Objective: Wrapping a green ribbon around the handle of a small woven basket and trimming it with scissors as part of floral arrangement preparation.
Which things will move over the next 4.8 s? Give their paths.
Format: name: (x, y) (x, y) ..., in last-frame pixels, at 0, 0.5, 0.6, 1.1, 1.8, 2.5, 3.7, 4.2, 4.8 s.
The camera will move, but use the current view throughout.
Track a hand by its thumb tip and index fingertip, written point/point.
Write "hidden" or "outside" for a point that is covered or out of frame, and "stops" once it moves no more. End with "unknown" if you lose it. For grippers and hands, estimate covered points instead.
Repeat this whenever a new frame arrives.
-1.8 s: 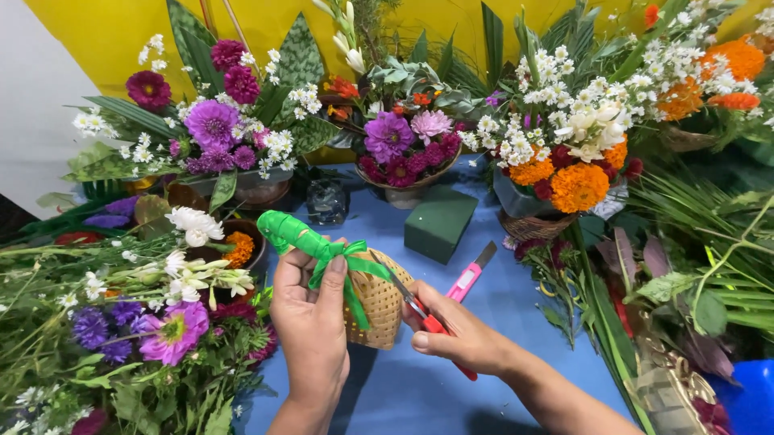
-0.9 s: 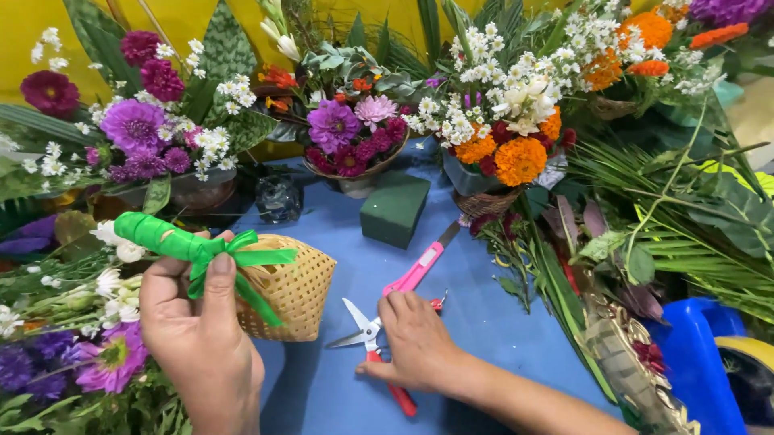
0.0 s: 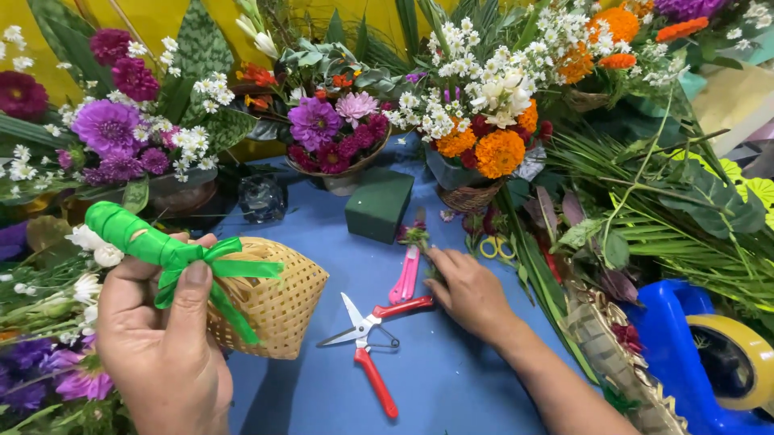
small woven basket with green ribbon handle: (242, 285) (246, 287) (245, 286) (244, 288) (246, 292) (245, 294) (263, 297) (278, 295) (280, 302)
small yellow-handled scissors: (496, 243) (496, 243) (496, 243) (496, 244) (496, 249) (459, 223) (397, 213) (365, 298) (347, 317)
loose dark red flower sprigs: (466, 236) (441, 267) (441, 267) (441, 267) (475, 249) (474, 254) (466, 252) stops
left hand: (199, 262)/(169, 244) (211, 263)/(186, 239) (211, 263)/(187, 240) (210, 264)/(186, 241) (208, 266)/(186, 244) (210, 265)/(193, 248) (233, 255)/(221, 239) (233, 256)/(223, 243) (251, 262)/(242, 241)
right hand: (428, 282)/(429, 250) (498, 250)/(497, 246) (502, 249)/(500, 239) (514, 263)/(518, 249) (517, 266)/(515, 255) (487, 227)/(483, 230) (406, 229)/(401, 205) (364, 334)/(351, 292) (344, 363)/(339, 318)

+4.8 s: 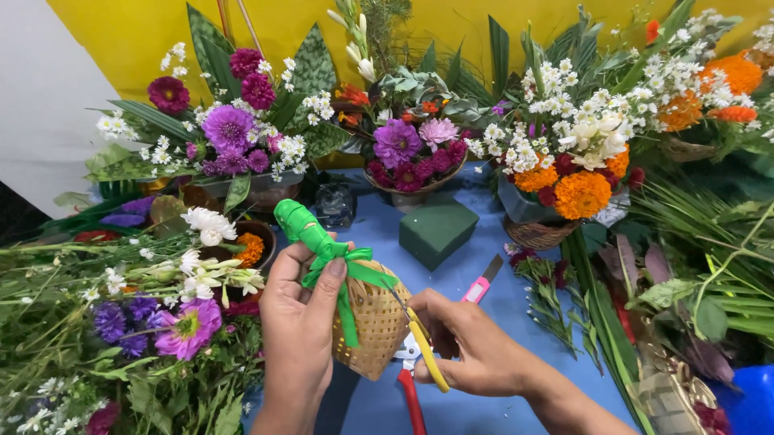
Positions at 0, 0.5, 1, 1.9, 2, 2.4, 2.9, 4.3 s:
small woven basket with green ribbon handle: (357, 302) (358, 304) (356, 302) (356, 301) (358, 302) (364, 304) (366, 305) (399, 323)
small yellow-handled scissors: (416, 329) (416, 325) (415, 323) (417, 322) (418, 323) (420, 320) (419, 318) (450, 255)
left hand: (339, 261)/(332, 241) (339, 261)/(332, 243) (330, 259)/(320, 247) (332, 260)/(324, 246) (335, 260)/(328, 245) (341, 262)/(333, 246) (341, 261)/(333, 246) (413, 301)/(410, 268)
right hand: (407, 372)/(403, 329) (409, 369)/(402, 328) (407, 365)/(402, 326) (409, 367)/(405, 325) (409, 367)/(405, 326) (411, 369)/(411, 329) (413, 363)/(408, 325) (457, 283)/(450, 255)

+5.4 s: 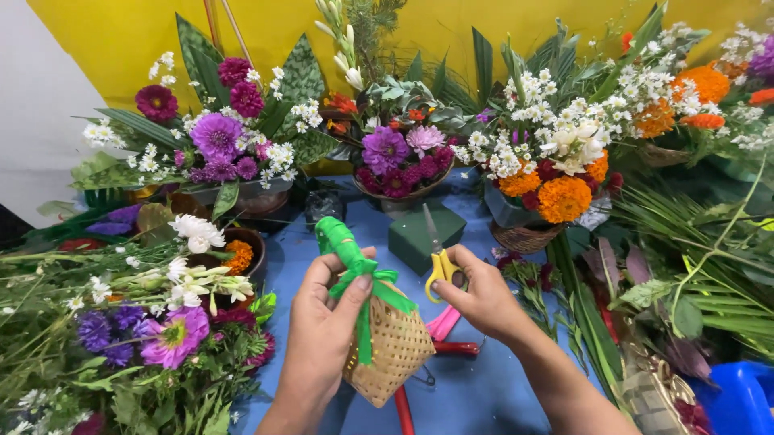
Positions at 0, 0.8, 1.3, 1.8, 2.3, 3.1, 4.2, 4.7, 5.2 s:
small woven basket with green ribbon handle: (381, 326) (378, 329) (394, 330) (409, 335) (411, 342) (378, 328) (329, 307) (340, 310) (342, 311)
small yellow-handled scissors: (439, 259) (438, 264) (454, 257) (460, 263) (455, 268) (414, 278) (413, 299) (404, 337) (406, 333)
left hand: (369, 276)/(366, 259) (371, 276)/(368, 256) (370, 273)/(385, 256) (386, 286)/(398, 260) (404, 291)/(402, 271) (400, 294)/(394, 267) (291, 260)/(279, 243) (325, 270)/(314, 250) (318, 269)/(311, 252)
right hand: (438, 286)/(442, 276) (430, 283)/(420, 274) (439, 280)/(433, 262) (443, 280)/(438, 263) (438, 284)/(433, 270) (405, 283)/(399, 263) (408, 334)/(395, 307) (402, 378)/(389, 355) (408, 376)/(396, 354)

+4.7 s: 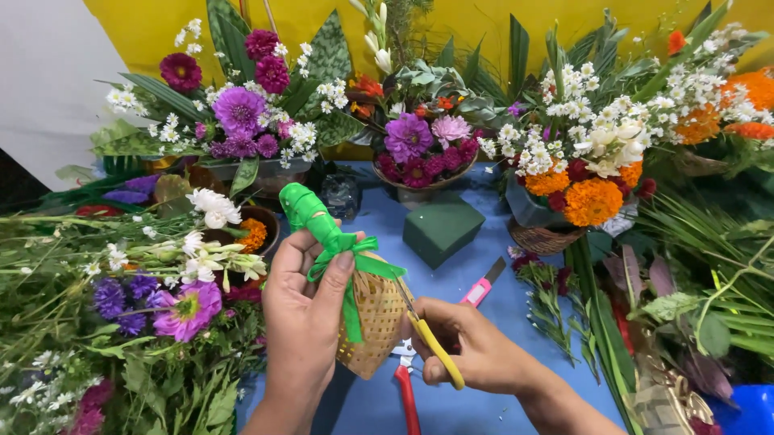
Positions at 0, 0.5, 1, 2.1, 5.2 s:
small woven basket with green ribbon handle: (360, 296) (362, 297) (362, 298) (344, 290) (387, 312)
small yellow-handled scissors: (423, 329) (425, 325) (426, 323) (450, 287) (456, 266)
left hand: (348, 253)/(337, 232) (342, 252)/(334, 234) (340, 253)/(333, 234) (319, 247)/(309, 227) (351, 274)/(340, 234)
right hand: (422, 371)/(404, 345) (427, 369)/(411, 345) (429, 367)/(416, 343) (465, 309)/(460, 287) outside/(294, 412)

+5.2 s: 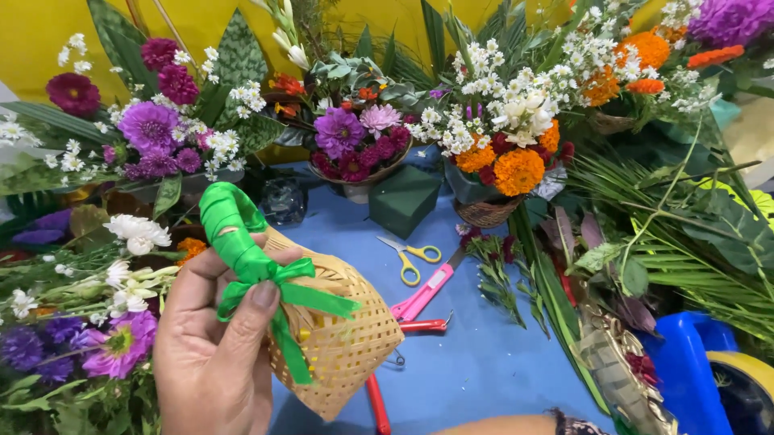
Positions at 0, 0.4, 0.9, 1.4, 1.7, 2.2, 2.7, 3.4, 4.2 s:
small woven basket with green ribbon handle: (312, 314) (259, 303) (256, 302) (248, 300) (257, 302) (252, 300) (247, 301) (255, 296) (309, 298)
pink utility knife: (429, 288) (429, 288) (403, 301) (367, 278) (369, 291) (367, 287) (393, 329) stops
left hand: (266, 284)/(255, 245) (198, 281)/(182, 241) (198, 284)/(180, 247) (190, 283)/(167, 241) (199, 283)/(179, 251) (194, 283)/(173, 246) (189, 279)/(167, 239) (199, 277)/(181, 246) (298, 249)/(288, 226)
right hand: outside/(251, 428) (425, 284)/(425, 279) (430, 291)/(421, 290) (403, 277)/(396, 276) (402, 301)/(391, 299) (394, 321)/(386, 302) (456, 242)/(450, 234) (461, 234)/(466, 232) (395, 225)/(376, 216)

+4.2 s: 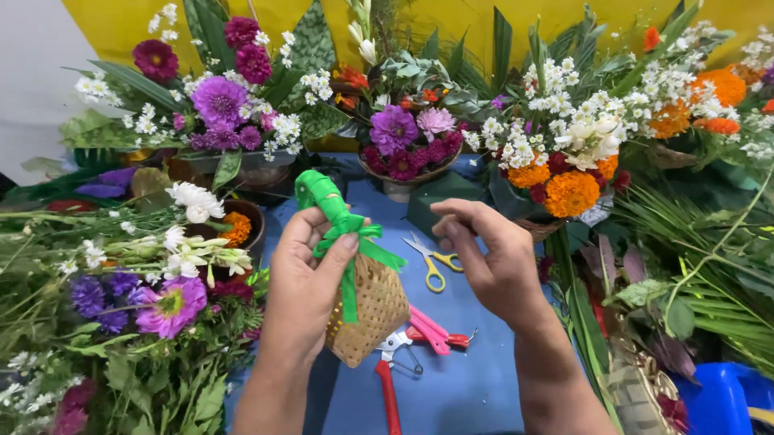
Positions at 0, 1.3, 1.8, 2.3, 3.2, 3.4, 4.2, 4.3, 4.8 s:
small woven basket with green ribbon handle: (359, 285) (397, 294) (385, 246) (376, 244) (375, 243) (367, 242) (352, 239) (374, 243) (426, 309)
left hand: (356, 235)/(348, 212) (392, 246)/(385, 225) (426, 273)/(428, 241) (432, 283)/(432, 241) (436, 292)/(432, 244) (438, 290)/(441, 249) (434, 291)/(453, 264) (442, 306)/(452, 274) (387, 290)/(404, 254)
right hand: (452, 226)/(435, 215) (413, 253)/(421, 244) (444, 238)/(444, 230) (458, 234)/(452, 234) (468, 222)/(460, 211) (465, 227)/(460, 221) (477, 226)/(462, 197) (486, 214)/(464, 193) (450, 230)/(464, 193)

